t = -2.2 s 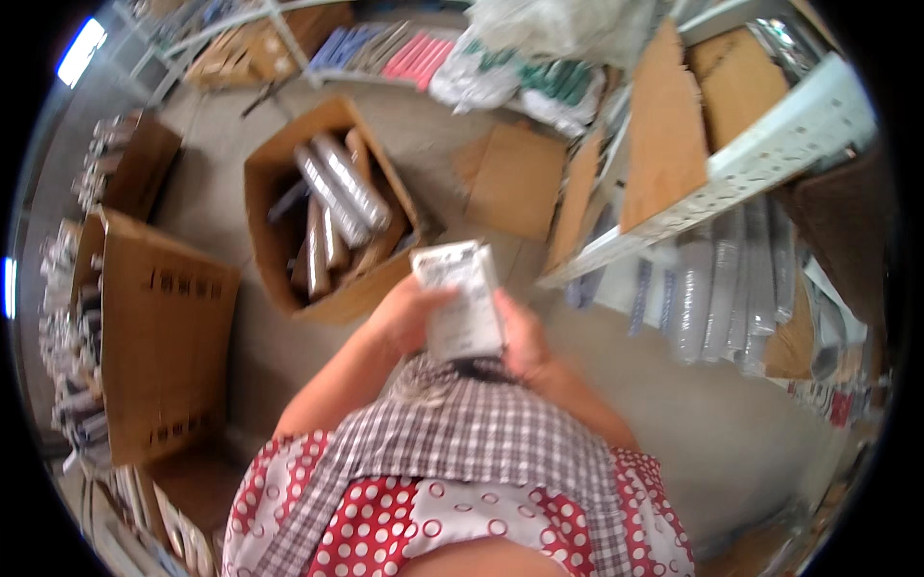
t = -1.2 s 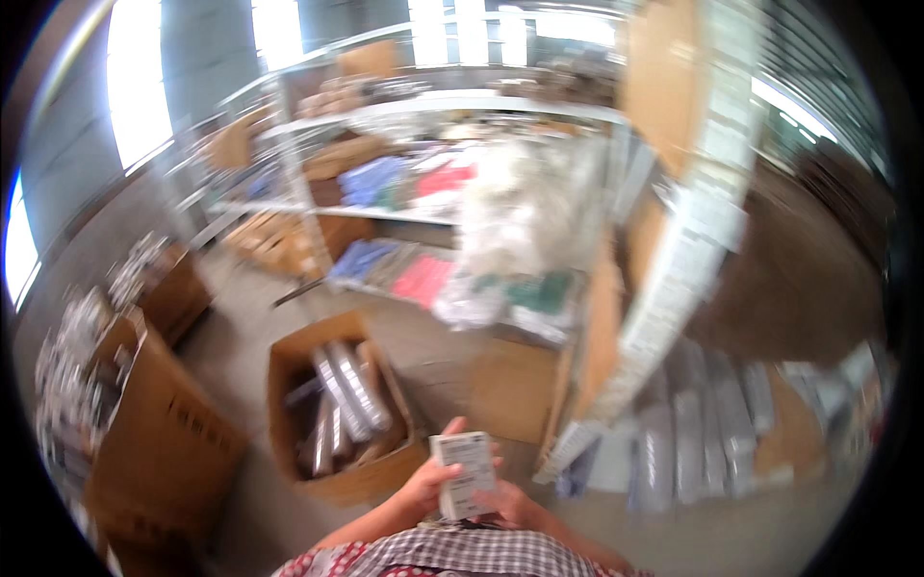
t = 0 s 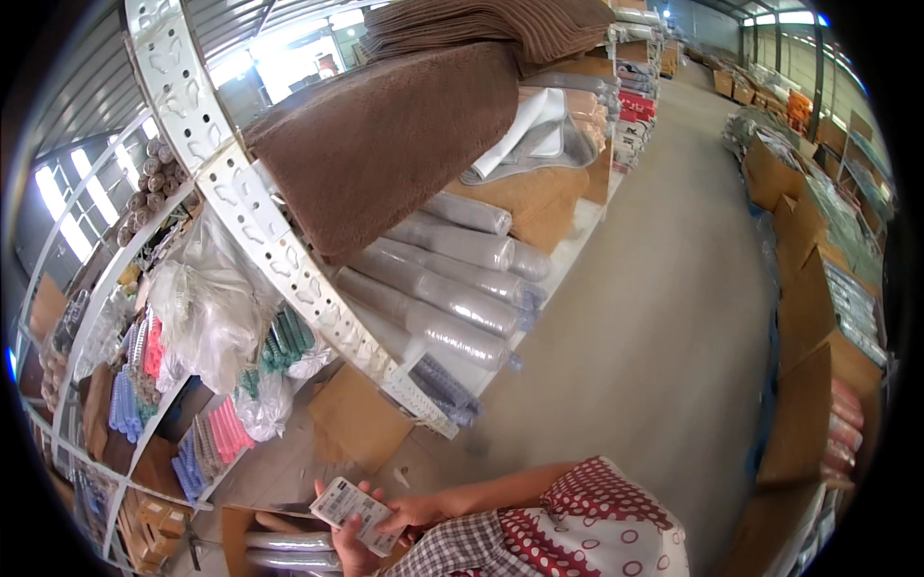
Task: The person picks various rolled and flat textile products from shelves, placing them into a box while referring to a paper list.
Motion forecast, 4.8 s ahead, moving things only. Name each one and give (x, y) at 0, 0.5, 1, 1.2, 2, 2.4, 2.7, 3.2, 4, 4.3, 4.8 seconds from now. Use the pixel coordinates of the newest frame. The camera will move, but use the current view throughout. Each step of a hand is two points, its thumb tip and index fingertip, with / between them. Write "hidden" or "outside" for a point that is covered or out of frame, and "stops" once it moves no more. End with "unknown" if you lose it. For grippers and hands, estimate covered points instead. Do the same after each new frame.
stack of white paper labels: (358, 516) (442, 500) (599, 334) (594, 278) (610, 205) (622, 219) (628, 282) (687, 423) (622, 308) (619, 255) (623, 226)
gray rolled mat in plastic: hidden hidden hidden (597, 76) (587, 75) (579, 128) (565, 205) (486, 454) (275, 575) stops
left hand: (362, 520)/(324, 488) (442, 502)/(417, 464) (602, 328)/(578, 309) (597, 275)/(576, 260) (613, 198)/(584, 206) (625, 213)/(594, 220) (633, 275)/(596, 282) (694, 416)/(653, 451) (630, 299)/(612, 305) (622, 250)/(609, 254) (628, 220)/(616, 222)
right hand: (373, 531)/(378, 538) (510, 462)/(504, 467) (658, 290)/(655, 292) (657, 250)/(658, 244) (591, 96)/(587, 81) (608, 113)/(610, 109) (630, 228)/(629, 236) (520, 420)/(518, 435) (615, 295)/(615, 296) (606, 236)/(603, 246) (613, 213)/(610, 229)

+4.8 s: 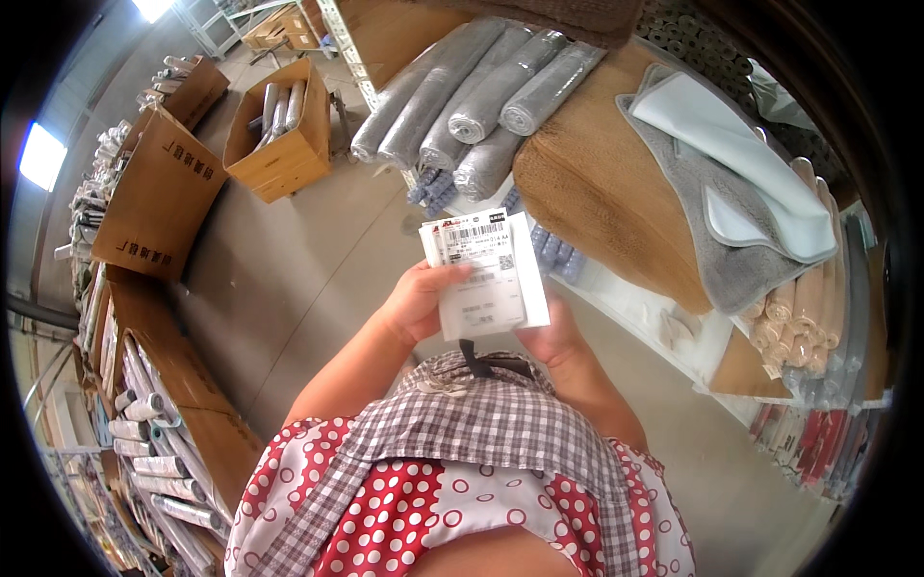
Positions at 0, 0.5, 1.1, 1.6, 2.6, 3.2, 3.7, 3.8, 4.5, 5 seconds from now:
stack of white paper labels: (482, 274) (538, 295) (523, 290) (549, 289) (385, 283) (233, 277) (341, 246) (373, 250) (529, 284) (586, 294)
gray rolled mat in plastic: hidden (871, 307) (868, 312) (865, 318) hidden (282, 96) (282, 96) (282, 96) (282, 96) hidden
left hand: (469, 269)/(486, 257) (534, 296)/(548, 274) (516, 282)/(529, 278) (541, 282)/(545, 289) (375, 282)/(401, 270) (230, 278)/(240, 264) (326, 235)/(341, 231) (357, 236)/(372, 232) (526, 262)/(533, 259) (588, 275)/(595, 271)
right hand: (532, 271)/(500, 262) (699, 307)/(699, 298) (843, 343)/(859, 358) (847, 361)/(853, 366) (471, 356)/(468, 361) (232, 177)/(236, 178) (370, 236)/(371, 240) (409, 242)/(405, 236) (579, 286)/(551, 277) (707, 329)/(697, 328)

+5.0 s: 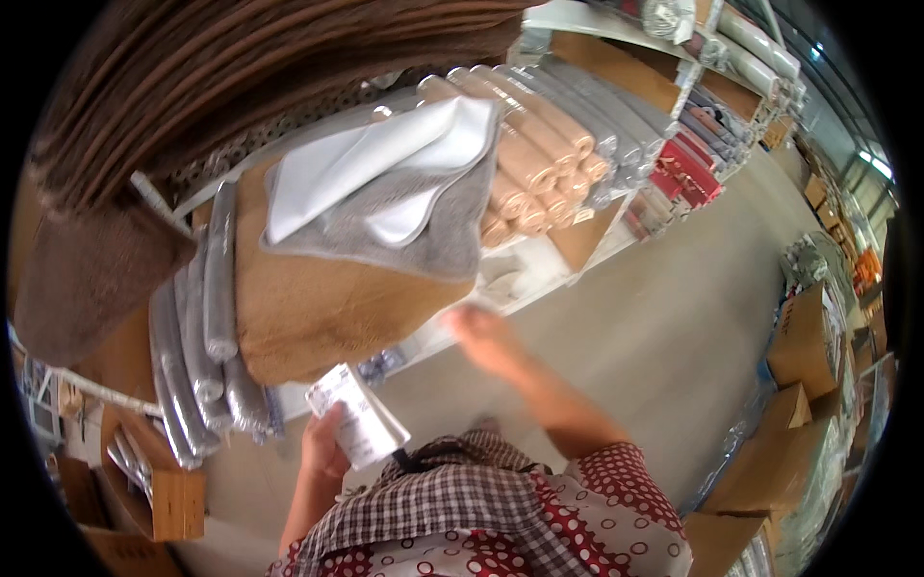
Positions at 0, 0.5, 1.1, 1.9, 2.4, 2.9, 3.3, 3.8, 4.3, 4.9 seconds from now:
stack of white paper labels: (357, 415) (412, 392) (363, 445) outside (258, 537) (325, 464) (387, 410) (393, 413) (393, 411) (271, 553)
gray rolled mat in plastic: (566, 107) (561, 102) (566, 366) (111, 478) stops
gray rolled mat in plastic: (592, 113) (592, 113) (592, 113) (592, 113) (592, 113) (592, 113) (592, 113) (568, 116) (620, 250) (262, 507)
left hand: (338, 408)/(345, 394) (397, 383)/(402, 377) (349, 437)/(359, 428) outside (250, 541)/(248, 532) (304, 461)/(307, 450) (369, 409)/(370, 395) (382, 404)/(387, 398) (384, 403)/(391, 394) (261, 552)/(263, 540)
right hand: (447, 323)/(450, 324) (591, 151)/(600, 134) (552, 389)/(544, 390) (129, 521)/(136, 518) (251, 523)/(258, 519) (325, 437)/(313, 438) (419, 353)/(412, 366) (599, 160)/(611, 139) (622, 349)/(631, 331) (294, 500)/(301, 504)

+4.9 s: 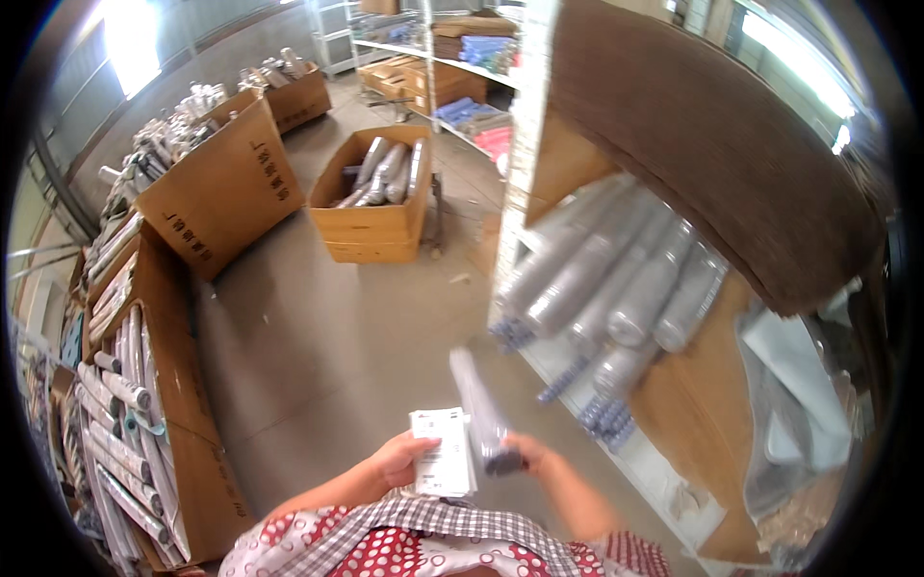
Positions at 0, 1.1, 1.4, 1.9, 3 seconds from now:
stack of white paper labels: (442, 452) (496, 426) (596, 480) (626, 497) (360, 244)
gray rolled mat in plastic: (481, 410) (373, 165) stops
left hand: (439, 441)/(452, 434) (488, 415)/(493, 406) (598, 467)/(598, 458) (631, 485)/(633, 475) (355, 237)/(361, 235)
right hand: (499, 441)/(489, 444) (535, 421)/(533, 408) (630, 480)/(605, 465) (658, 498)/(640, 493) (370, 253)/(369, 252)

